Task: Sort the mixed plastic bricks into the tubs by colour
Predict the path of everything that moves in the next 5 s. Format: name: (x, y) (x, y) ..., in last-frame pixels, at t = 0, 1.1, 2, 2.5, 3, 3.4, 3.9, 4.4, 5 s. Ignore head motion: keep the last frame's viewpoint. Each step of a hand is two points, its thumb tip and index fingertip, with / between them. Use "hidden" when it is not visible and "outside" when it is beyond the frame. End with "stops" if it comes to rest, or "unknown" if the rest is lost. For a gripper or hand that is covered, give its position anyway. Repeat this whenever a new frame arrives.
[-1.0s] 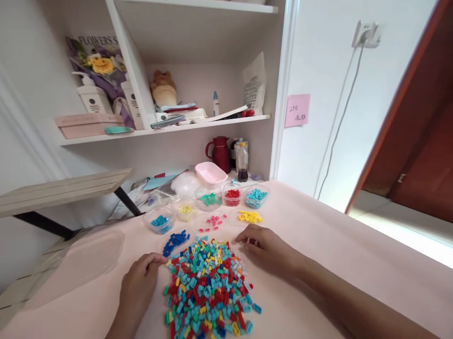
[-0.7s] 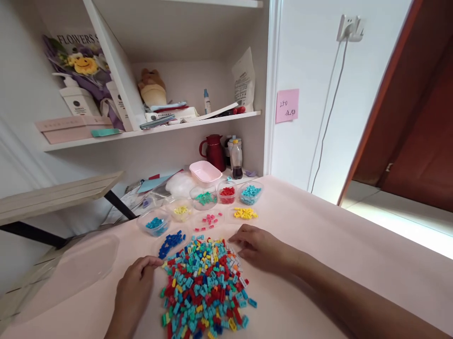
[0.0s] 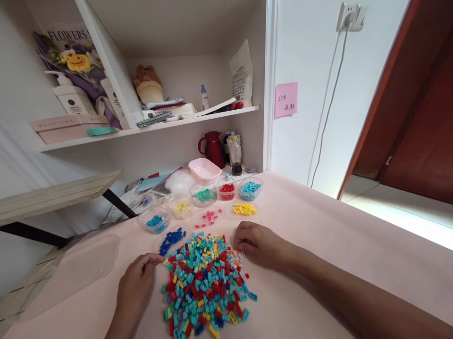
right hand: (243, 245)/(235, 252) (244, 239)/(229, 233) (244, 243)/(234, 242) (246, 244)/(241, 246) (243, 243)/(239, 246) (230, 186)/(227, 185) (218, 152)/(205, 163) (230, 232)/(229, 245) (239, 218)/(237, 229)

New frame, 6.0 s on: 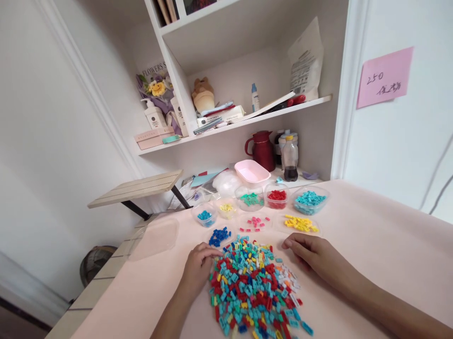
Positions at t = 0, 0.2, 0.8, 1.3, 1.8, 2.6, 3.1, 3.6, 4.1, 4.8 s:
pile of mixed plastic bricks: (252, 285) (252, 285) (252, 285) (252, 285) (252, 285) (255, 292) (257, 294) (264, 300) (265, 303) (270, 297)
left hand: (210, 258)/(223, 257) (207, 255)/(220, 254) (210, 258)/(223, 258) (223, 259)/(231, 263) (228, 265)/(236, 269) (237, 277)/(241, 253) (229, 267)/(240, 264) (246, 297)/(257, 276) (240, 268)/(248, 268) (243, 276)/(251, 269)
right hand: (288, 242)/(286, 254) (286, 243)/(285, 257) (285, 253)/(277, 259) (290, 259)/(278, 262) (293, 257)/(277, 253) (280, 286)/(260, 256) (285, 246)/(272, 250) (282, 285)/(260, 266) (279, 267)/(265, 254) (283, 252)/(272, 252)

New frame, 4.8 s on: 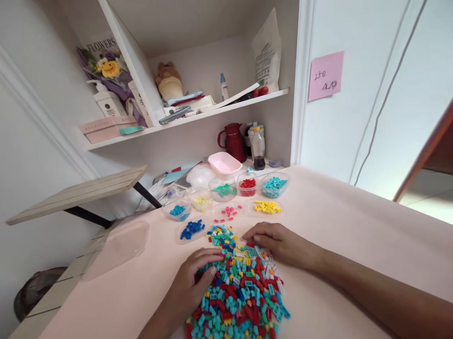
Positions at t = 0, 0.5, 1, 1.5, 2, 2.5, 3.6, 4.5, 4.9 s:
right hand: (253, 237)/(244, 240) (258, 246)/(247, 246) (266, 250)/(255, 247) (266, 248)/(261, 250) (269, 251)/(262, 248) (266, 248)/(259, 247) (269, 207)/(264, 206) (255, 243)/(251, 246) (257, 243)/(251, 245)

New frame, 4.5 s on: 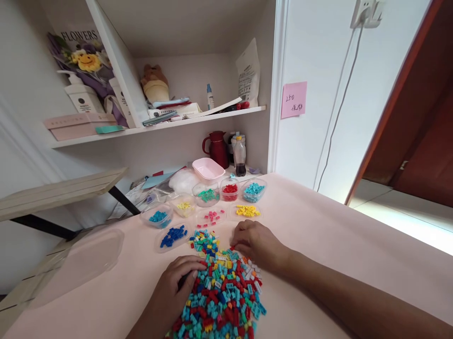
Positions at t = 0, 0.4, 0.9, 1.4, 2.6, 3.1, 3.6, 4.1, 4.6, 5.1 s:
small red brick: (233, 248) (231, 246) (235, 233) hidden hidden hidden hidden hidden hidden hidden
small turquoise brick: hidden hidden hidden hidden hidden hidden hidden (232, 245) (232, 243) (253, 186)
right hand: (236, 247)/(232, 250) (238, 247)/(232, 249) (238, 234)/(236, 237) (237, 175)/(234, 171) (238, 256)/(231, 250) (238, 257)/(235, 255) (238, 253)/(236, 249) (237, 249)/(229, 240) (235, 243)/(229, 244) (262, 189)/(251, 185)

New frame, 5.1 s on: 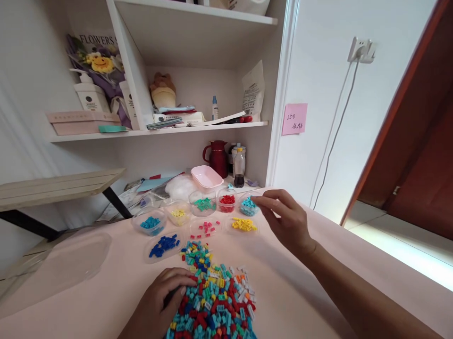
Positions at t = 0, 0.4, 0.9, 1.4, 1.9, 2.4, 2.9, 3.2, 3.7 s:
left hand: (186, 285)/(197, 286) (185, 285)/(197, 286) (185, 286)/(197, 289) (186, 289)/(199, 289) (184, 287)/(197, 290) (185, 286)/(196, 288) (178, 282)/(189, 281) (137, 256)/(151, 250) unknown
right hand: (261, 203)/(250, 198) (269, 199)/(262, 193) (241, 230)/(232, 222) (234, 247)/(224, 237) (232, 248)/(224, 231) (254, 215)/(249, 206) (236, 247)/(241, 261) (250, 255)/(244, 260) (253, 257)/(245, 257)

